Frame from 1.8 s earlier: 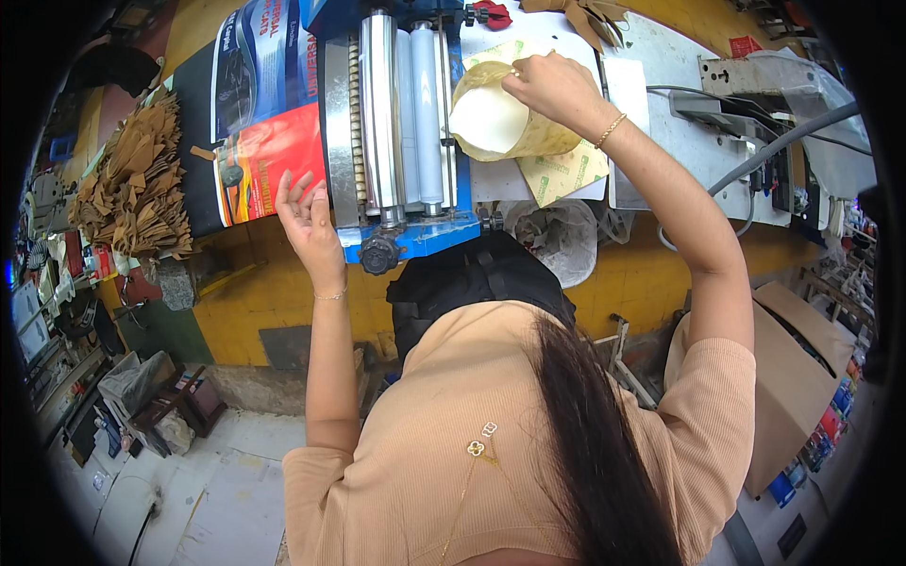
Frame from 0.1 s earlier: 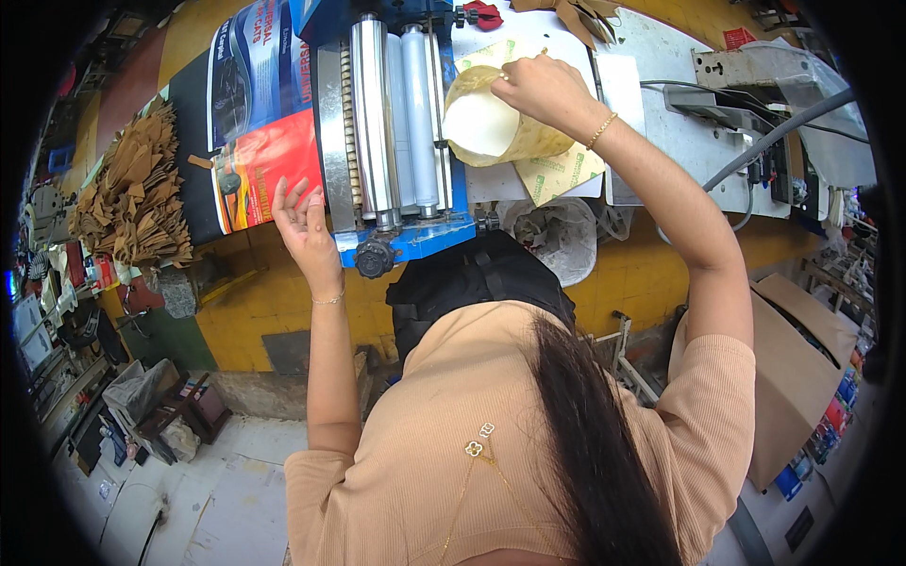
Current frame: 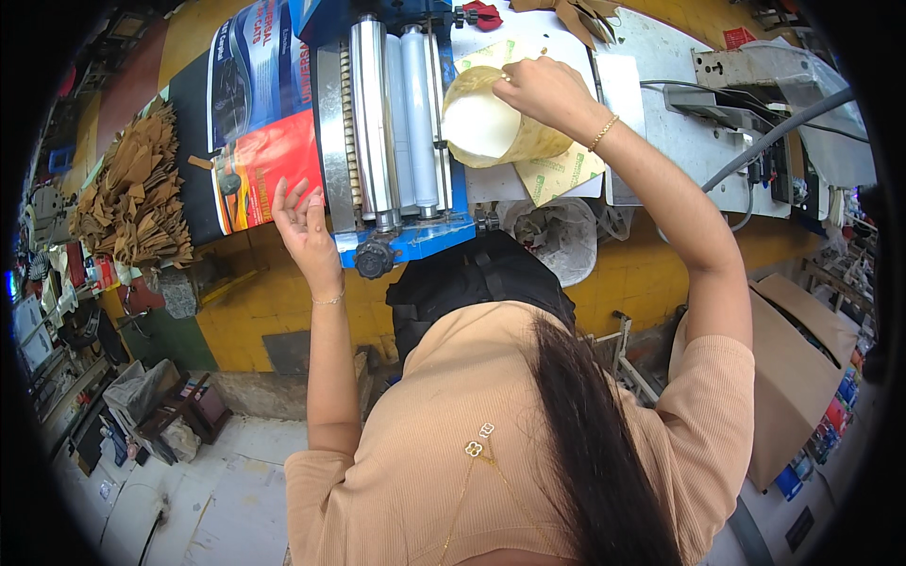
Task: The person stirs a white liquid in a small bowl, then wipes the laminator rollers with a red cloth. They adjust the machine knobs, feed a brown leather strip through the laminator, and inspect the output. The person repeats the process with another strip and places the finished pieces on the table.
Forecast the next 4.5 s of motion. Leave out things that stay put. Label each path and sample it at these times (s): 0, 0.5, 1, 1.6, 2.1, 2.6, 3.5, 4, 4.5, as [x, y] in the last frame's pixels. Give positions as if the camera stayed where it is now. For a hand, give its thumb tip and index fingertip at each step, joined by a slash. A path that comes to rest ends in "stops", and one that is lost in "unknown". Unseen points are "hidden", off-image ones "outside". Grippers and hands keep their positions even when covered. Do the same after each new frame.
yellowish plastic glue bowl with stirring sticks: [504, 117] [499, 124] [523, 116] [594, 71] [586, 50] [618, 67] [583, 372] [532, 377] [511, 386]
right hand: [505, 84]/[517, 85] [529, 94]/[527, 88] [574, 99]/[561, 89] [637, 69]/[629, 53] [628, 47]/[619, 36] [662, 75]/[650, 70] [577, 395]/[581, 390] [520, 384]/[517, 378] [504, 374]/[500, 379]

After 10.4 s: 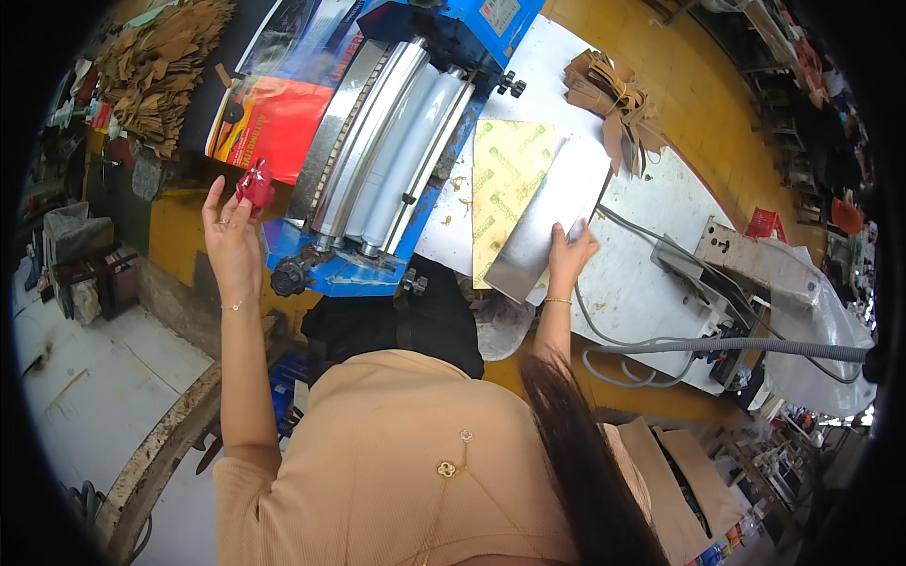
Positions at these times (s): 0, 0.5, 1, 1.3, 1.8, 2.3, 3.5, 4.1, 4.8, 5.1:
red cloth: [255, 188] [252, 187] [257, 182] [258, 182] [258, 183] [260, 181] [264, 179] stops
right hand: [558, 228]/[585, 221] [495, 95]/[509, 69] [500, 85]/[508, 72] [502, 82]/[507, 73] [505, 77]/[505, 78] [503, 84]/[511, 74] [398, 298]/[416, 265] [413, 271]/[418, 267] [411, 296]/[420, 265] [410, 297]/[420, 268]

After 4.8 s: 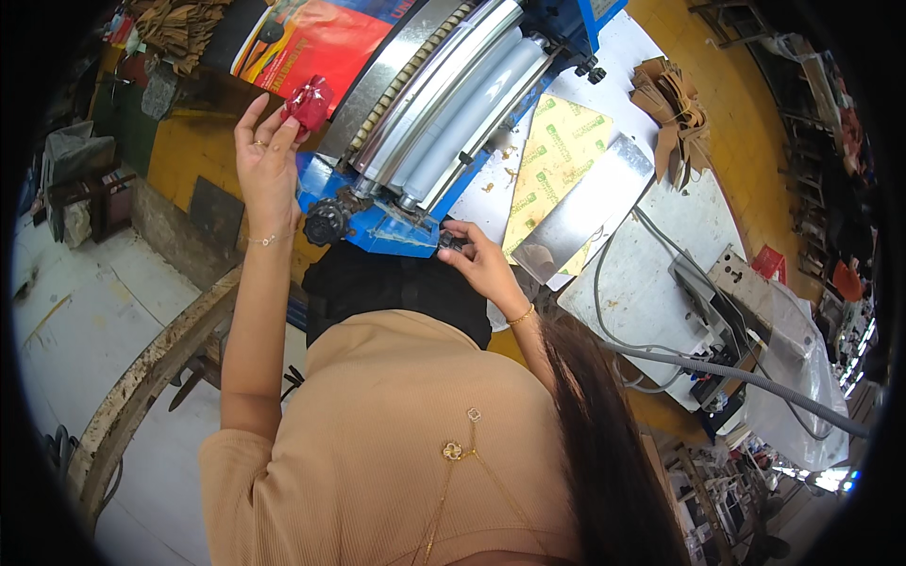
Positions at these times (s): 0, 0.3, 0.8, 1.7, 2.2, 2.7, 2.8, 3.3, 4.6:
red cloth: [309, 103] [310, 103] [308, 104] [299, 106] [324, 93] [360, 109] [368, 118] [423, 70] [471, 12]
left hand: [289, 118]/[268, 97] [291, 118]/[268, 97] [288, 118]/[267, 98] [285, 120]/[263, 99] [302, 95]/[310, 68] [362, 117]/[367, 100] [379, 136]/[381, 100] [423, 79]/[426, 63] [472, 19]/[470, 10]

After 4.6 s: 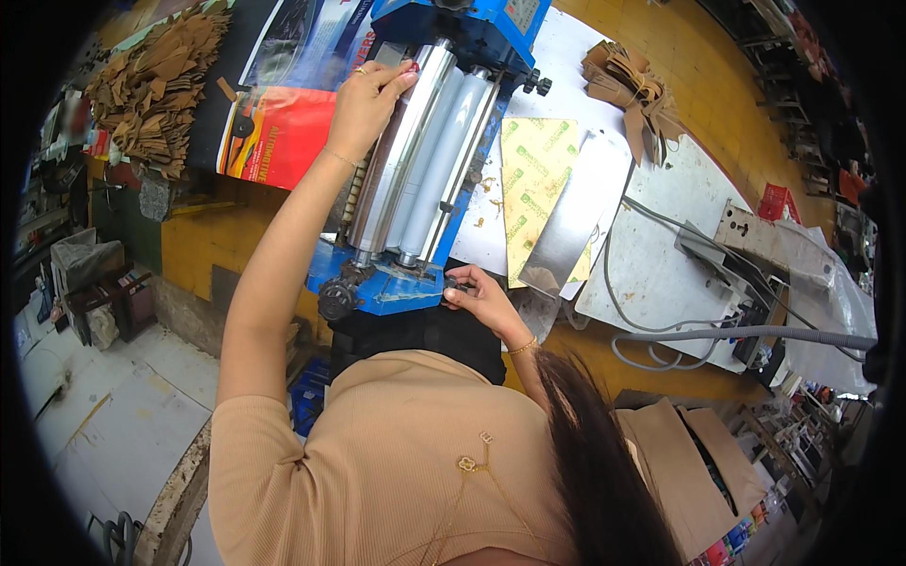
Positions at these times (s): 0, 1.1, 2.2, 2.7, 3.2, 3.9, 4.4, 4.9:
red cloth: [409, 68] [416, 57] [424, 51] [421, 63] [408, 99] [390, 148] [388, 158] [388, 155]
left hand: [412, 75]/[409, 65] [417, 62]/[414, 53] [422, 59]/[421, 44] [419, 74]/[419, 59] [408, 111]/[410, 93] [391, 161]/[393, 138] [388, 173]/[390, 148] [388, 170]/[390, 145]

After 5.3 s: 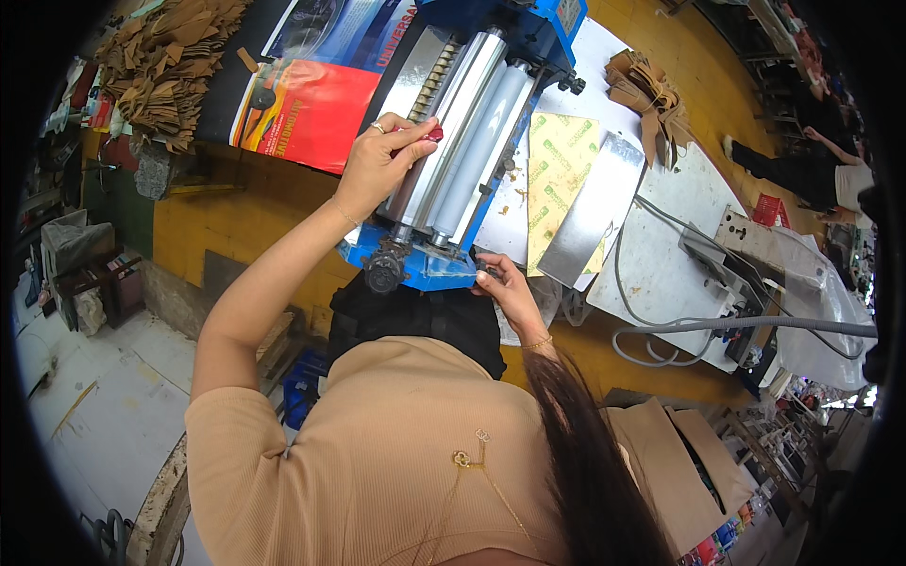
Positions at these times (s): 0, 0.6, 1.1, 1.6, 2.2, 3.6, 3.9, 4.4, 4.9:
red cloth: [433, 133] [434, 135] [441, 121] [475, 55] [476, 47] [444, 117] [449, 104] [455, 87] [417, 154]
left hand: [432, 146]/[436, 122] [431, 148]/[435, 124] [440, 133]/[443, 109] [473, 64]/[474, 46] [476, 56]/[473, 41] [437, 128]/[445, 105] [443, 115]/[450, 93] [450, 99]/[455, 79] [416, 166]/[421, 141]

